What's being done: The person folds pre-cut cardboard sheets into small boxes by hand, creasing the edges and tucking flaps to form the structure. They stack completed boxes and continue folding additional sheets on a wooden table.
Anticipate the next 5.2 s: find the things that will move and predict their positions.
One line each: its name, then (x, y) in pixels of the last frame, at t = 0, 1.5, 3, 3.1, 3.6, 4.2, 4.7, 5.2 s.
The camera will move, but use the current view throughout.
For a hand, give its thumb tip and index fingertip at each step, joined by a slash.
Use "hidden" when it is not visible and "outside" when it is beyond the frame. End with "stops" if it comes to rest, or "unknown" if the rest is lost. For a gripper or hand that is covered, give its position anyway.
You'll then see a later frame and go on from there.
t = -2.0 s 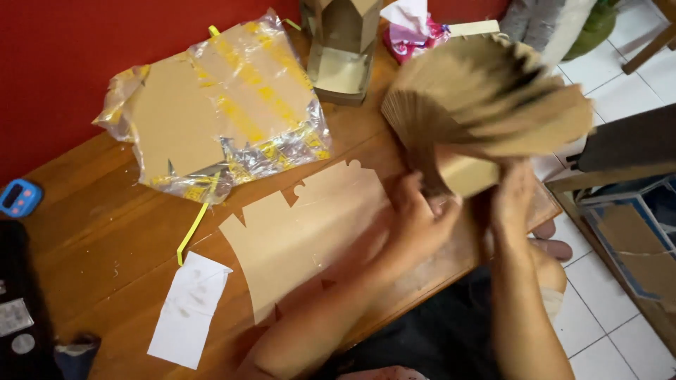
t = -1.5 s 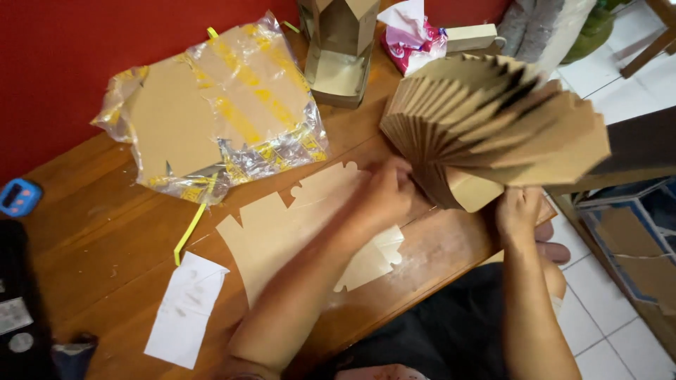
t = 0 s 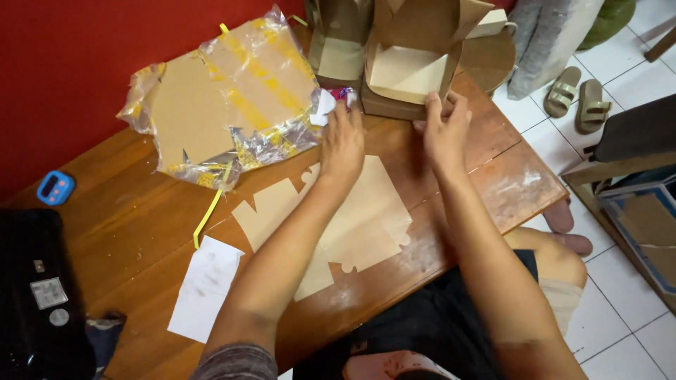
stack of nested brown cardboard boxes: (412, 65) hidden hidden hidden (405, 111) stops
pink tissue packet: (335, 103) hidden hidden hidden (334, 133) stops
pre-cut brown cardboard box sheet: (327, 225) (329, 224) (339, 212) (335, 210) (336, 211) (331, 208) (337, 208) (332, 208)
left hand: (362, 130)/(353, 104) (292, 289)/(300, 285) (302, 217)/(269, 193) (297, 218)/(265, 194) (295, 219)/(262, 191) (284, 219)/(279, 211) (265, 222)/(260, 206) (254, 230)/(251, 233)
right hand: (436, 95)/(444, 92) (331, 277)/(325, 264) (323, 266)/(311, 241) (312, 255)/(307, 230) (296, 203)/(283, 176) (304, 216)/(296, 204) (303, 205)/(305, 215) (295, 219)/(292, 200)

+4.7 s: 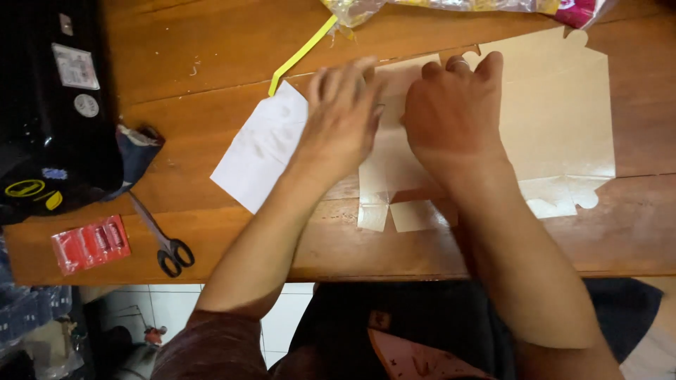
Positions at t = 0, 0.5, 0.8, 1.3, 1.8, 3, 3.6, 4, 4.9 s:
pre-cut brown cardboard box sheet: (481, 135) (479, 131) (480, 126) (479, 134) (480, 145) (486, 147) (476, 148) (468, 145) (463, 146)
left hand: (377, 109)/(384, 81) (362, 115)/(362, 118) (397, 135)/(372, 109) (342, 150)/(371, 104) (371, 240)/(371, 203) (382, 198)/(349, 151) (381, 205)/(371, 122) (391, 165)/(373, 87) (397, 157)/(395, 109)
right hand: (437, 108)/(431, 123) (417, 123)/(426, 93) (423, 119)/(424, 85) (395, 116)/(380, 102) (389, 113)/(391, 105) (402, 101)/(400, 86) (487, 83)/(459, 66) (469, 105)/(480, 47) (451, 132)/(459, 96)

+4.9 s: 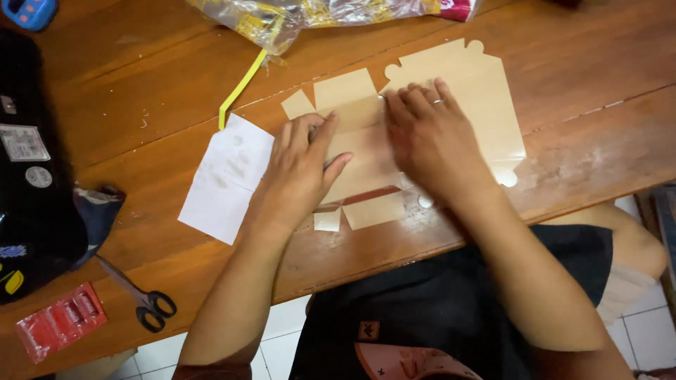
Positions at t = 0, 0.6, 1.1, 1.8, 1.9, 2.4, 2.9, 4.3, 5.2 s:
pre-cut brown cardboard box sheet: (401, 135) (412, 143) (414, 137) (411, 141) (411, 141) (410, 143) (405, 141) (422, 146) (405, 136)
left hand: (348, 158)/(335, 117) (336, 149)/(340, 123) (384, 191)/(381, 191) (385, 188)/(383, 188) (388, 187)/(382, 188) (410, 206)/(425, 181) (432, 219)/(419, 182) (448, 203)/(456, 136) (475, 171)/(448, 117)
right hand: (389, 126)/(386, 95) (426, 203)/(431, 144) (418, 196)/(417, 168) (424, 188)/(407, 171) (428, 185)/(430, 164) (425, 170)/(465, 131) (446, 118)/(474, 115) (480, 134)/(470, 91) (512, 103)/(511, 106)

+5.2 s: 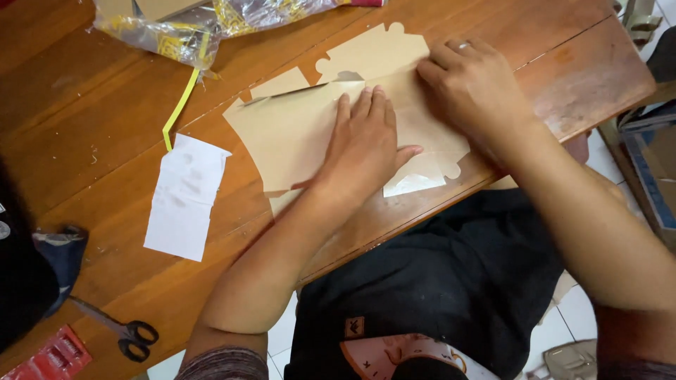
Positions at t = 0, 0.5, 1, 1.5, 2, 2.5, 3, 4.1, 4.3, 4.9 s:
pre-cut brown cardboard box sheet: (349, 127) (353, 131) (361, 130) (361, 126) (363, 124) (360, 124) (354, 131) (360, 152) (373, 137) (405, 95)
left hand: (422, 149)/(386, 101) (413, 171)/(392, 107) (404, 183)/(397, 185) (389, 145)/(399, 130) (417, 168)/(402, 147) (397, 159)/(412, 161) (449, 191)/(431, 138) (406, 201)/(429, 178) (391, 187)/(394, 165) (390, 220)/(423, 203)
right hand: (439, 77)/(438, 80) (443, 87)/(428, 53) (434, 193)/(431, 149) (417, 149)/(439, 110) (453, 171)/(460, 119) (449, 165)/(442, 158) (433, 146)/(473, 101) (436, 136)/(434, 128) (469, 123)/(473, 113) (519, 125)/(531, 119)

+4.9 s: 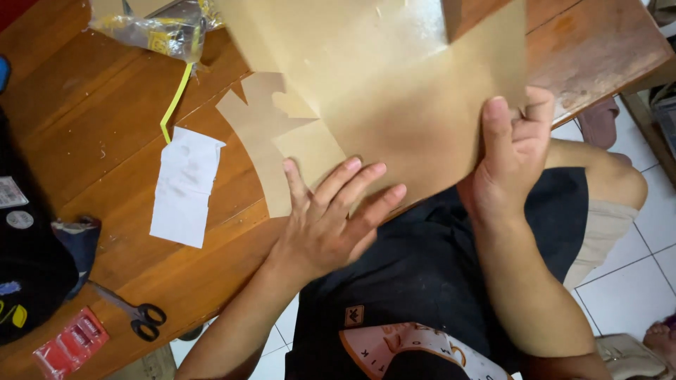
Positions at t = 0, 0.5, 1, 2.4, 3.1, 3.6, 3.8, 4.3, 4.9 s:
pre-cut brown cardboard box sheet: (380, 79) (354, 96) (351, 89) (381, 101) (406, 101) (405, 97) (396, 97) (399, 81) (402, 79)
left hand: (374, 207)/(401, 188) (339, 183)/(334, 163) (341, 144)/(318, 127) (350, 196)/(357, 148) (324, 138)/(353, 122) (322, 152)/(362, 130) (350, 169)/(364, 150) (366, 124)/(322, 82) (365, 129)/(334, 81)
right hand: (498, 104)/(515, 97) (400, 189)/(397, 132) (397, 130)/(415, 121) (472, 148)/(428, 126) (502, 146)/(475, 118) (463, 179)/(451, 130) (447, 155)/(452, 143) (432, 117)/(468, 98) (432, 123)/(494, 49)

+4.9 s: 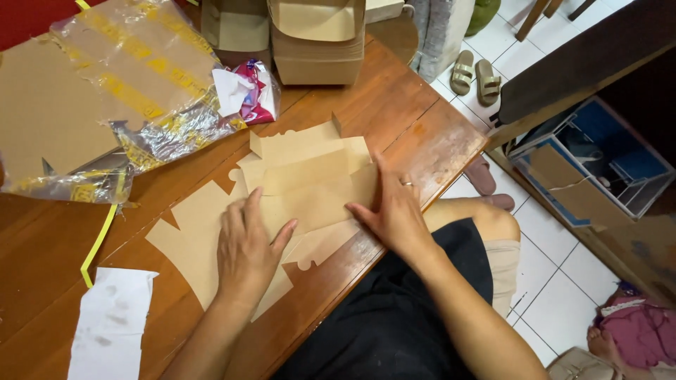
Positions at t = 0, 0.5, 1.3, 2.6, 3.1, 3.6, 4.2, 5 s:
pre-cut brown cardboard box sheet: (315, 182) (302, 188) (339, 198) (336, 209) (330, 182) (318, 178) (316, 185) (331, 213)
left hand: (294, 225)/(258, 192) (298, 252)/(309, 231) (235, 221)/(248, 209) (289, 260)/(299, 232) (308, 234)/(286, 230) (309, 241)/(324, 221) (271, 224)/(245, 199) (251, 211)/(230, 185)
right hand: (348, 209)/(375, 151) (340, 214)/(374, 161) (388, 232)/(397, 234) (378, 232)/(376, 212) (369, 216)/(379, 209) (330, 214)/(370, 167) (371, 202)/(387, 176) (380, 177)/(396, 146)

